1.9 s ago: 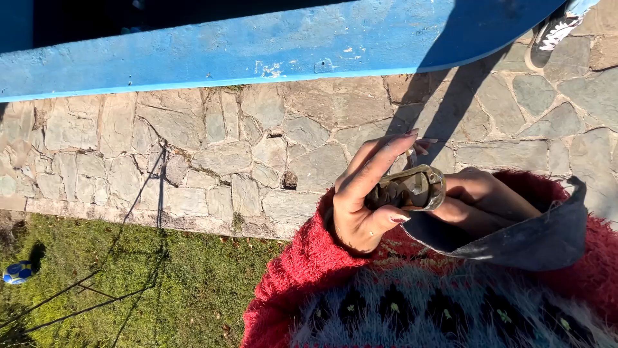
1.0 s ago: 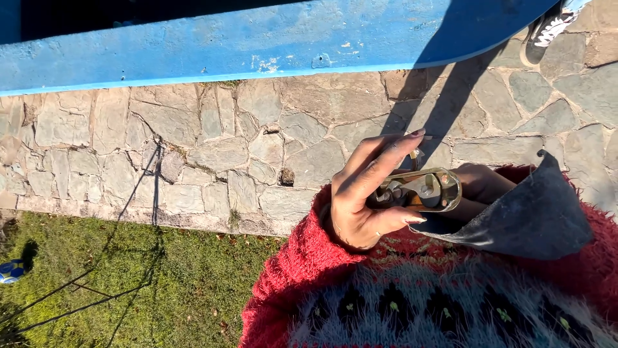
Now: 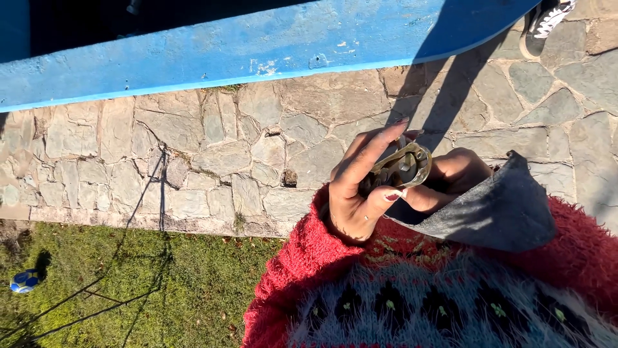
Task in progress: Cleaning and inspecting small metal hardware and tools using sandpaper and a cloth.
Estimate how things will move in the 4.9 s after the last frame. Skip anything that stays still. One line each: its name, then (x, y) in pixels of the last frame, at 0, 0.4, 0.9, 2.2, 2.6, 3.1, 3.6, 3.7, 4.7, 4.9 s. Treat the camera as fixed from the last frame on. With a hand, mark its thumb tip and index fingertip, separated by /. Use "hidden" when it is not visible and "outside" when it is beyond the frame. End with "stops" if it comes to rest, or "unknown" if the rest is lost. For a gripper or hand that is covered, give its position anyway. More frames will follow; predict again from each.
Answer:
brass latch with ring handle: (400, 169) (398, 169) (394, 161) (389, 170) (381, 176) (389, 188) (381, 167) (381, 170) (367, 173) (362, 174)
dark gray sandpaper sheet: (488, 213) (488, 205) (484, 216) (473, 206) (490, 206) (490, 201) (462, 229) (461, 224) (444, 224) (443, 226)
left hand: (401, 192)/(395, 130) (405, 188)/(389, 129) (390, 179)/(391, 124) (388, 190)/(381, 132) (368, 201)/(385, 136) (384, 212)/(392, 147) (380, 180)/(375, 139) (380, 182)/(376, 137) (374, 159)/(377, 160) (372, 160)/(376, 163)
right hand: (409, 193)/(401, 197) (413, 193)/(401, 188) (407, 191)/(408, 203) (395, 193)/(387, 196) (416, 194)/(403, 190) (416, 207)/(407, 187) (404, 209)/(396, 181) (400, 201)/(390, 178) (385, 196)/(381, 189) (382, 196)/(379, 203)

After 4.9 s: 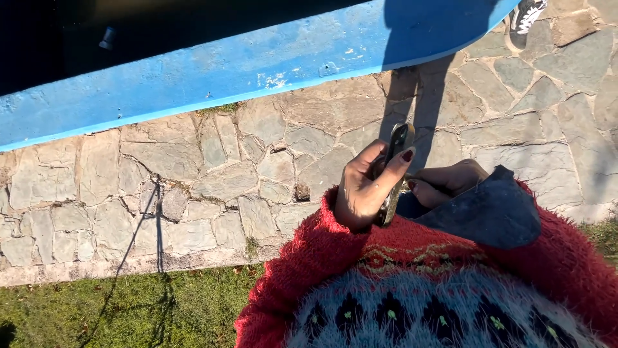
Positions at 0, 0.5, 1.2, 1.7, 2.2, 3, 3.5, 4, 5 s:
brass latch with ring handle: (395, 174) (396, 173) (375, 154) (390, 167) (432, 145) (457, 159) (456, 159) (453, 159) (456, 175)
dark gray sandpaper sheet: (485, 213) (485, 204) (489, 232) (505, 200) (527, 175) (558, 194) (555, 186) (550, 185) (536, 192)
left hand: (405, 158)/(407, 160) (404, 157)/(407, 165) (364, 122)/(405, 143) (381, 134)/(441, 129) (438, 189)/(417, 131) (446, 197)/(443, 135) (442, 199)/(442, 137) (441, 197)/(440, 138) (445, 206)/(448, 154)
right hand: (417, 193)/(410, 201) (418, 190)/(415, 190) (419, 210)/(416, 182) (439, 169)/(424, 169) (469, 141)/(459, 157) (479, 176)/(461, 167) (473, 179)/(455, 171) (470, 172)/(450, 170) (468, 176)/(451, 177)

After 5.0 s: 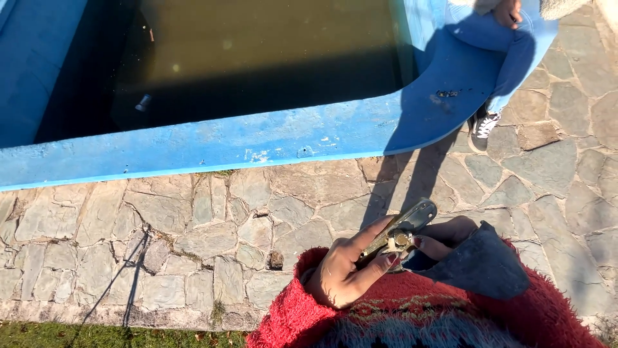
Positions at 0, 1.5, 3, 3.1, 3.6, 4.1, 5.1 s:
brass latch with ring handle: (398, 235) (405, 224) (401, 219) (395, 216) (375, 199) (377, 203) (368, 200)
dark gray sandpaper sheet: (478, 263) (484, 252) (471, 255) (466, 254) (438, 264) (431, 271) (410, 272)
left hand: (387, 261)/(394, 216) (400, 260)/(406, 207) (381, 239)/(393, 212) (376, 241)/(386, 212) (354, 228)/(366, 198) (352, 233)/(362, 200) (344, 230)/(352, 194)
right hand: (421, 241)/(409, 242) (424, 240)/(413, 232) (410, 240)/(405, 228) (406, 239)/(398, 227) (389, 238)/(379, 223) (389, 231)/(379, 222) (377, 230)/(375, 215)

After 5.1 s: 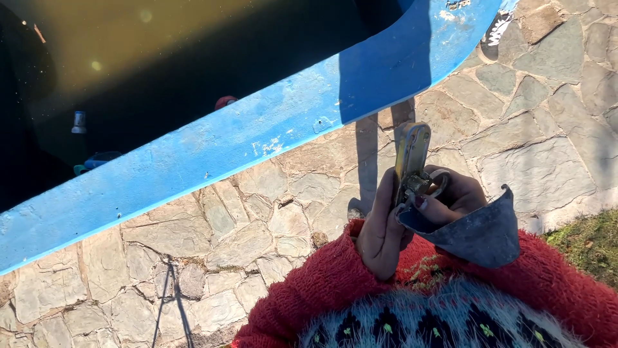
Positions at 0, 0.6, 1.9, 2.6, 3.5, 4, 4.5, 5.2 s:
brass latch with ring handle: (413, 172) (410, 171) (403, 203) (440, 176) (449, 185) (427, 165) (442, 201) (425, 191)
dark gray sandpaper sheet: (473, 232) (475, 230) (520, 237) (536, 226) (537, 227) (569, 208) (584, 209) (578, 247)
left hand: (397, 214)/(390, 169) (402, 208)/(390, 161) (402, 212)/(403, 201) (446, 189)/(449, 181) (458, 200)/(449, 189) (429, 168)/(436, 164) (445, 190)/(462, 202) (448, 216)/(447, 201)
right hand: (423, 197)/(413, 179) (423, 193)/(415, 179) (443, 235)/(424, 227) (466, 220)/(448, 205) (475, 219)/(456, 197) (499, 177)/(475, 187) (506, 180)/(492, 140) (498, 231)/(474, 214)

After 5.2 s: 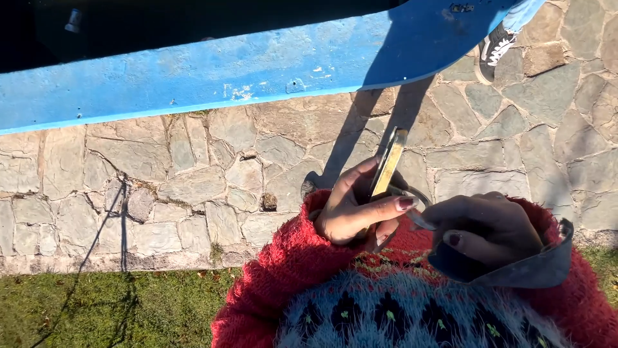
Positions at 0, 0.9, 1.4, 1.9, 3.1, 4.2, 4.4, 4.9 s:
brass latch with ring handle: (390, 179) (384, 176) (381, 169) (385, 174) (412, 183) (408, 172) (421, 183) (392, 177)
dark gray sandpaper sheet: (517, 268) (500, 242) (490, 231) (483, 225) (483, 229) (486, 244) (490, 260) (482, 244)
left hand: (401, 205)/(407, 192) (402, 197)/(395, 178) (400, 182)/(394, 180) (410, 191)/(393, 173) (403, 182)/(411, 179) (394, 161)/(407, 182) (410, 170)/(420, 182) (383, 149)/(406, 168)
right hand: (449, 236)/(432, 215) (439, 217)/(426, 213) (431, 213)/(417, 205) (430, 207)/(419, 203) (428, 206)/(411, 192) (431, 200)/(425, 202) (433, 208)/(439, 209) (424, 201)/(421, 206)

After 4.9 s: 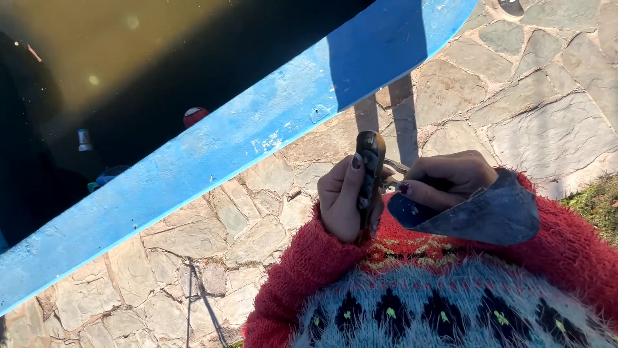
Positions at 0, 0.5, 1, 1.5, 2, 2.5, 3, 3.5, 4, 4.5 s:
brass latch with ring handle: (370, 182) (353, 190) (374, 201) (413, 186) (437, 177) (414, 175) (432, 183) (399, 168) (384, 189) (366, 225)
dark gray sandpaper sheet: (483, 213) (459, 208) (484, 222) (540, 181) (550, 172) (532, 166) (526, 160) (522, 164) (498, 160) (488, 178)
left hand: (351, 162)/(381, 168) (323, 188)/(358, 181) (389, 213)/(362, 177) (422, 191)/(401, 161) (414, 174)/(414, 156) (414, 185)/(403, 159) (411, 179)/(410, 163) (402, 181)/(391, 145) (400, 192)/(389, 178) (389, 219)/(363, 199)
right hand: (411, 191)/(413, 195) (399, 207)/(381, 171) (419, 205)/(400, 185) (459, 185)/(447, 187) (469, 177)/(472, 173) (460, 179)/(449, 183) (457, 185)/(470, 175) (451, 183)/(429, 169) (437, 170)/(428, 187) (415, 198)/(399, 205)

